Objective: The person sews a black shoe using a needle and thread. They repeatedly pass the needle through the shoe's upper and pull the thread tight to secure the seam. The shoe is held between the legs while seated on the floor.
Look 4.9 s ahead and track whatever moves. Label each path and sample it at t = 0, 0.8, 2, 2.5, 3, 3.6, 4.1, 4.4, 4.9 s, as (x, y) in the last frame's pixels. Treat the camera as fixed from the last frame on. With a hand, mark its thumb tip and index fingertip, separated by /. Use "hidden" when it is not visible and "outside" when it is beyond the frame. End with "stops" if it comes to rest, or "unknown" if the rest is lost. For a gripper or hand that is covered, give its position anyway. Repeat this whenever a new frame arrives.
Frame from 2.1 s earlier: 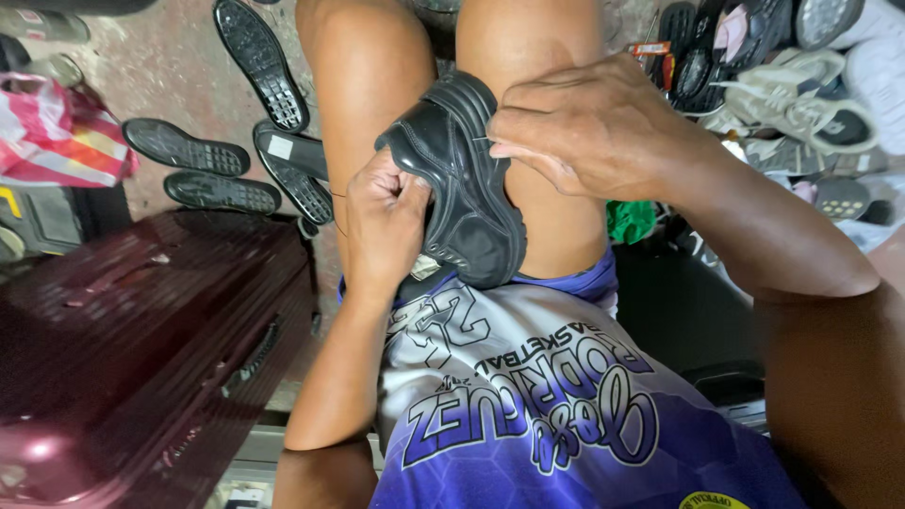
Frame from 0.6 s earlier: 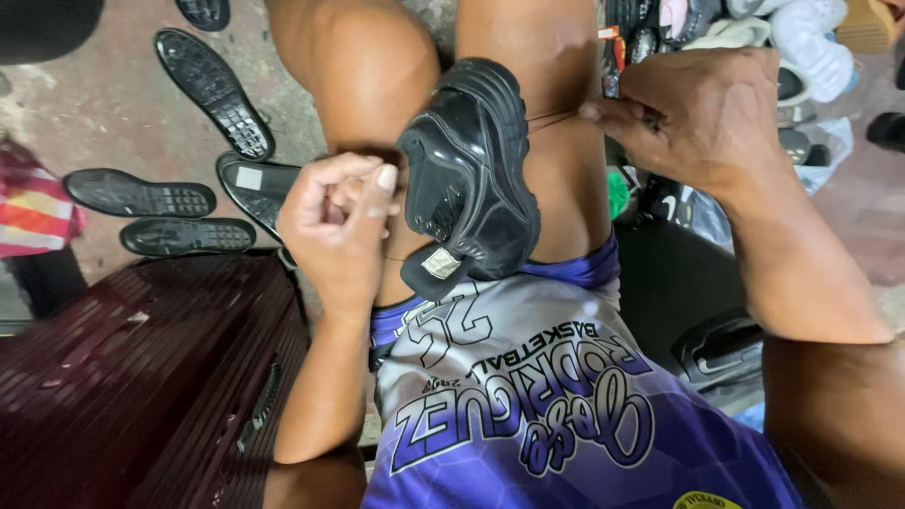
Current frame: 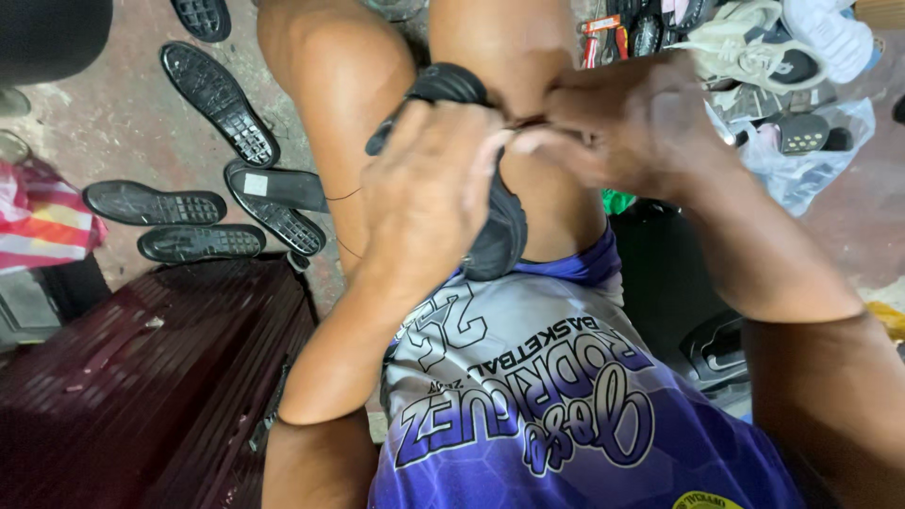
black leather shoe: (481, 191) (461, 211) (401, 225) (393, 212) (407, 191) (422, 183) (418, 179) (419, 184) (416, 168)
stitching awl with yellowish handle: (566, 131) (579, 176) hidden hidden hidden (530, 158) (531, 130) (446, 119) (479, 128)
black thread: (523, 124) (509, 163) (288, 194) (285, 179) (346, 187) (316, 188) (325, 171) (323, 167) (352, 182)
left hand: (495, 135)/(494, 122) (449, 174)/(443, 63) (468, 186)/(389, 60) (367, 201)/(336, 203) (222, 234)/(222, 266) (393, 184)/(370, 201) (373, 201)/(364, 204) (389, 181)/(375, 183) (305, 196)/(315, 188)
right hand: (527, 155)/(556, 124) (539, 197)/(540, 188) (370, 189)/(366, 137) (361, 208)/(353, 140) (413, 183)/(425, 88) (482, 207)/(462, 67) (477, 136)/(504, 131) (395, 106)/(427, 113) (495, 40)/(503, 59)

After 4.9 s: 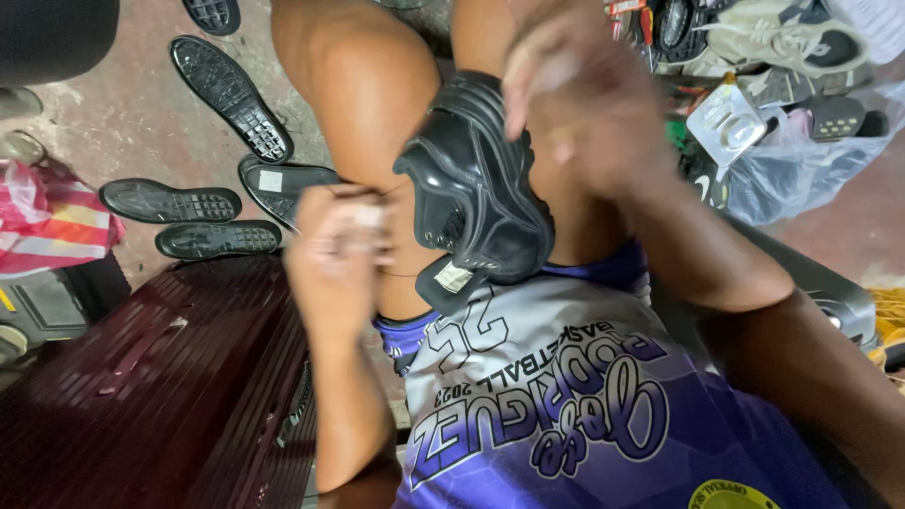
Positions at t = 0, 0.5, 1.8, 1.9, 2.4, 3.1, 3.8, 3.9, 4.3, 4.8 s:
black leather shoe: (474, 187) (473, 192) (448, 173) (449, 176) (466, 182) (509, 193) (509, 192) (508, 190) (514, 189) (519, 182)
stitching awl with yellowish handle: (539, 146) (563, 151) hidden hidden (547, 104) (620, 190) (561, 183) (557, 183) (563, 192) (578, 171)
black thread: (393, 191) (391, 276) (391, 276) (391, 276) (373, 261) (347, 240) (357, 239) (356, 239) (360, 238) (369, 231)
left hand: (359, 213)/(368, 204) (418, 164)/(427, 92) (406, 120)/(431, 75) (406, 123)/(428, 79) (396, 193)/(371, 149) (461, 238)/(469, 226) (492, 200)/(492, 225) (494, 197)/(491, 227) (492, 206)/(473, 238) (504, 205)/(487, 227)
right hand: (560, 61)/(563, 77) (534, 141)/(513, 123) (562, 123)/(521, 117) (530, 123)/(519, 118) (526, 120)/(530, 106) (590, 180)/(588, 183) (567, 201)/(581, 183) (561, 198)/(579, 183) (582, 201)/(584, 188) (572, 188)/(629, 165)

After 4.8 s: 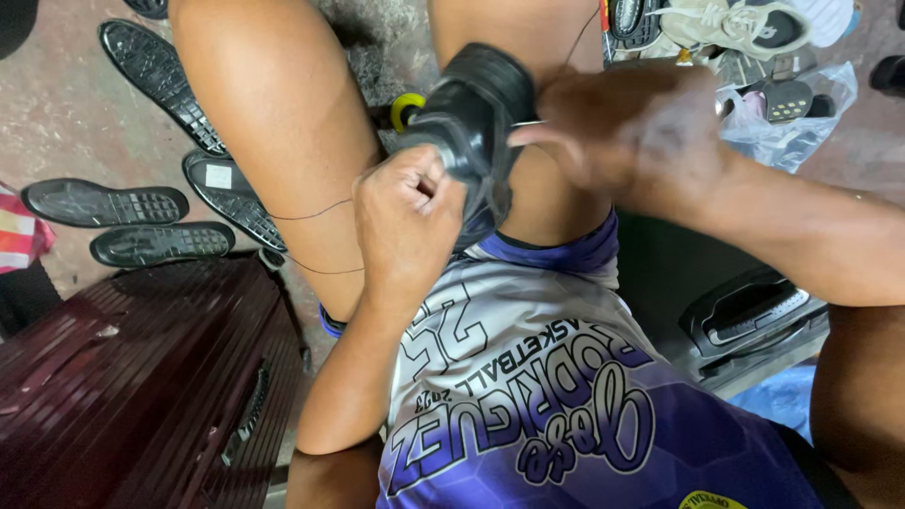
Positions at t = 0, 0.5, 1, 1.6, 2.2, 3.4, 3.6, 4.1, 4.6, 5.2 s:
black leather shoe: (470, 139) (475, 138) (463, 112) (474, 94) (472, 113) (477, 142) (481, 148) (441, 161) (428, 165) (438, 157)
stitching awl with yellowish handle: (534, 124) (634, 87) (630, 122) (629, 126) (627, 130) (539, 166) (526, 171) (524, 143) (513, 131) (537, 125)
black thread: (311, 213) (317, 209) (345, 189) (356, 180) (335, 187) (331, 204) (333, 203) (304, 210) (322, 200) (360, 170)
left hand: (454, 166)/(436, 192) (448, 175)/(445, 160) (547, 164)/(536, 139) (543, 146)/(539, 125) (482, 144)/(485, 50) (541, 184)/(472, 50) (535, 183)/(488, 64) (389, 207)/(352, 262) (252, 222)/(212, 212) (358, 164)/(350, 208)
right hand: (529, 145)/(590, 114) (586, 122)/(661, 88) (583, 152)/(668, 135) (547, 162)/(595, 125) (573, 154)/(585, 137) (715, 49)/(720, 23) (559, 150)/(546, 121) (451, 192)/(480, 105) (448, 178)/(474, 77) (493, 174)/(508, 73)

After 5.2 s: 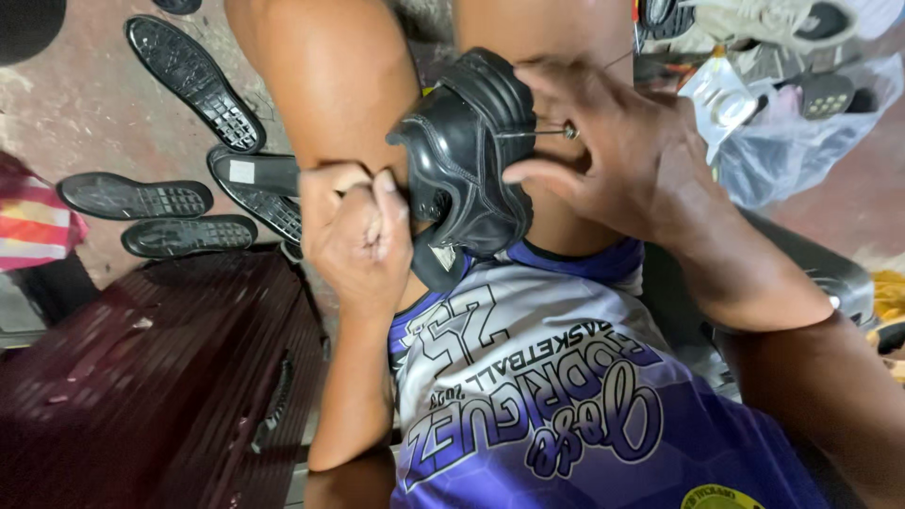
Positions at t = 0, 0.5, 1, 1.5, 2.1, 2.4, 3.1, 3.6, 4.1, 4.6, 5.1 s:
black leather shoe: (467, 163) (460, 163) (441, 161) (489, 164) (529, 161) (507, 163) (479, 176) (451, 181) (437, 206) (454, 217) (411, 207)
stitching awl with yellowish handle: (568, 130) (552, 111) (625, 99) (689, 88) (625, 159) (548, 150) hidden hidden hidden hidden hidden
black thread: (389, 177) (331, 179) (353, 175) (323, 88) (397, 63) (372, 70) (338, 84) (319, 95) (314, 111) (331, 113) (274, 124)
left hand: (387, 171)/(379, 214) (436, 189)/(410, 205) (389, 192)/(376, 209) (471, 119)/(464, 28) (517, 126)/(525, 56) (471, 85)/(494, 69) (461, 90)/(481, 86) (448, 69)/(476, 76) (440, 69)/(466, 49) (456, 82)/(477, 74) (387, 76)/(417, 58)
right hand: (521, 179)/(540, 78) (498, 119)/(529, 142) (461, 77)/(488, 105) (739, 20)/(667, 42) (586, 148)/(567, 130) (564, 159)/(542, 136) (580, 160)/(545, 139) (559, 148)/(553, 133) (558, 147)/(527, 137) (544, 154)/(539, 126) (529, 125)/(533, 102)

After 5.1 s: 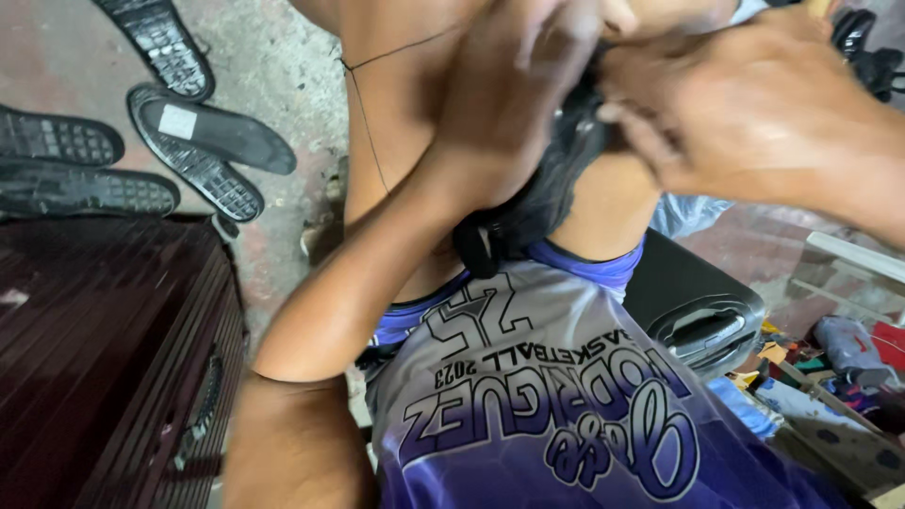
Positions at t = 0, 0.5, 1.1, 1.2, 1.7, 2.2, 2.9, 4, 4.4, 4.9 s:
black leather shoe: (544, 177) (569, 165) (589, 154) (597, 156) (588, 157) (577, 156) (579, 151) (640, 117) (579, 149) (646, 153)
stitching awl with yellowish handle: hidden (708, 143) (713, 172) (718, 185) (663, 180) (650, 173) (644, 168) (729, 166) (665, 164) (635, 179)
black thread: (403, 48) (404, 182) (421, 226) (406, 216) (418, 207) (421, 213) (411, 210) (482, 201) (539, 203) (502, 200)
left hand: (592, 23)/(606, 15) (284, 219)/(262, 192) (522, 222)/(531, 229) (532, 195)/(548, 206) (550, 168)/(557, 188) (561, 168)/(562, 190) (552, 182)/(562, 192) (682, 171)/(695, 153) (649, 141)/(644, 83) (643, 216)/(685, 95)
right hand: (635, 119)/(639, 98) (673, 141)/(685, 146) (690, 165)/(690, 173) (687, 169)/(683, 173) (661, 195)/(681, 180) (657, 184)/(678, 180) (641, 188)/(678, 180) (681, 179)/(723, 163) (621, 184)/(658, 134) (635, 196)/(650, 173)

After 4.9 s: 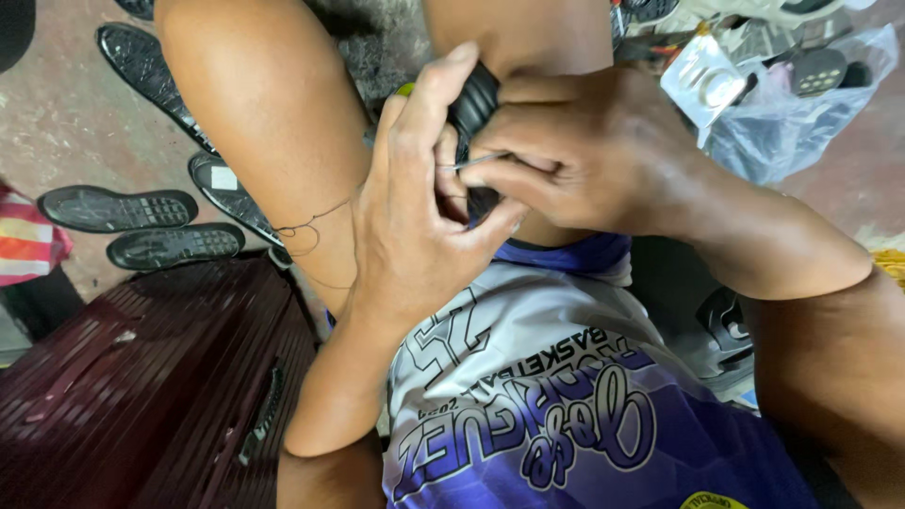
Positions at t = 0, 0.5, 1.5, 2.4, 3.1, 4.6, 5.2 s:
black leather shoe: (467, 134) (440, 142) (421, 150) (425, 146) (379, 151) (406, 89) (408, 92)
stitching awl with yellowish handle: (488, 160) (498, 147) (516, 124) (539, 123) (445, 135) (538, 154) (482, 121)
black thread: (314, 219) (296, 224) (336, 211) (371, 263) (327, 199) (270, 205) (270, 205)
left hand: (518, 196)/(452, 68) (518, 207)/(394, 58) (217, 253)/(221, 306) (322, 191)/(317, 230) (373, 209)/(356, 246) (411, 120)/(408, 100) (423, 124)/(410, 108)
right hand: (494, 178)/(503, 150) (785, 39)/(793, 2) (442, 184)/(464, 97) (494, 165)/(509, 70) (389, 138)/(431, 142) (516, 135)/(483, 109) (545, 151)/(489, 104)

